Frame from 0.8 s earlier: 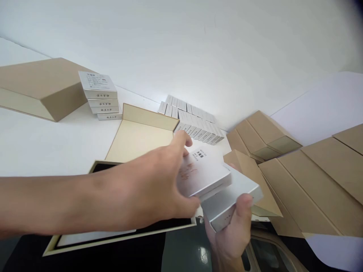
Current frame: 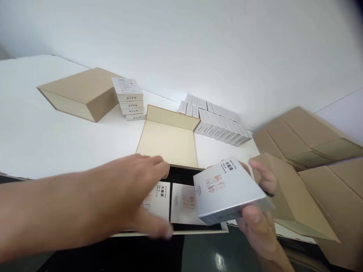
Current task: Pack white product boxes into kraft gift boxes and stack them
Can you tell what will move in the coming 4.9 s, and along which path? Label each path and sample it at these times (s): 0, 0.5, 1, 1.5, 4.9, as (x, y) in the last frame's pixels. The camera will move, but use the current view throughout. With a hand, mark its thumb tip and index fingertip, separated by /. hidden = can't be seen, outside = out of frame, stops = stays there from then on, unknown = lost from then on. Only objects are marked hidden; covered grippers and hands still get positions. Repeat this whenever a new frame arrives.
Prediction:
kraft gift box: (167, 181) (167, 181) (167, 181) (167, 181) (7, 8)
white product box: (152, 204) (148, 204) (145, 201) (150, 200) hidden
white product box: (228, 190) (196, 206) (182, 206) (185, 202) hidden
left hand: (167, 229)/(165, 185) (124, 224)/(166, 190) (120, 222)/(166, 184) (136, 228)/(165, 178) unknown
right hand: (244, 198)/(245, 163) (205, 225)/(196, 196) (180, 231)/(169, 192) (182, 208)/(170, 193) unknown

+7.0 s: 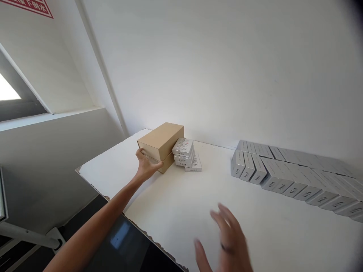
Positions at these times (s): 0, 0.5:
right hand: (194, 215)/(203, 196) (173, 157)/(187, 147)

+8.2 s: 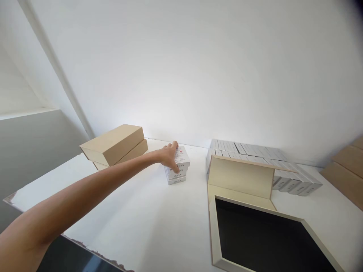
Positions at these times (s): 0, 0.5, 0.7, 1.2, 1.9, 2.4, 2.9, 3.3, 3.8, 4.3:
kraft gift box: (261, 223) (261, 223) (261, 223) (261, 223) (261, 223) (261, 223) (261, 223) (250, 229) (241, 225) (238, 221)
white product box: (179, 157) (221, 183) (244, 195) (246, 221) (261, 230) (251, 241) (242, 229) (228, 241) hidden hidden
white product box: (178, 168) (235, 203) (250, 230) (278, 248) outside (279, 257) (253, 224) (234, 227) (222, 227) (226, 239)
left hand: (180, 173)/(179, 150) (234, 193)/(234, 194) (243, 191)/(257, 217) (253, 236)/(242, 241) (261, 243)/(247, 215) outside/(253, 235) (211, 254)/(200, 217) (211, 271)/(207, 194) outside/(207, 206) outside/(204, 208)

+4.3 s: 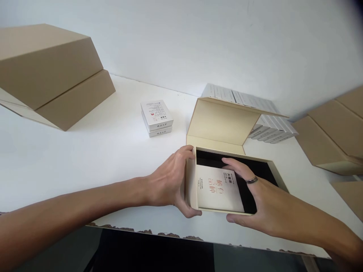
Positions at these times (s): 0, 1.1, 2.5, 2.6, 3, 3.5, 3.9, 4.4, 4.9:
kraft gift box: (230, 170) (238, 179) (233, 174) (234, 175) (233, 178) (234, 177) (232, 175) (230, 172) (231, 172)
white product box: (157, 115) (157, 115) (267, 183) (278, 190) (278, 212) (257, 186) (253, 182) (248, 178) (246, 177)
left hand: (200, 218)/(198, 163) (199, 217)/(197, 162) (196, 213)/(199, 166) (193, 209)/(199, 167) (192, 204)/(199, 165) (192, 204)/(199, 164) (192, 205)/(199, 163) (194, 210)/(203, 165) (195, 212)/(204, 165)
right hand: (225, 213)/(224, 158) (203, 132)/(207, 131) unknown

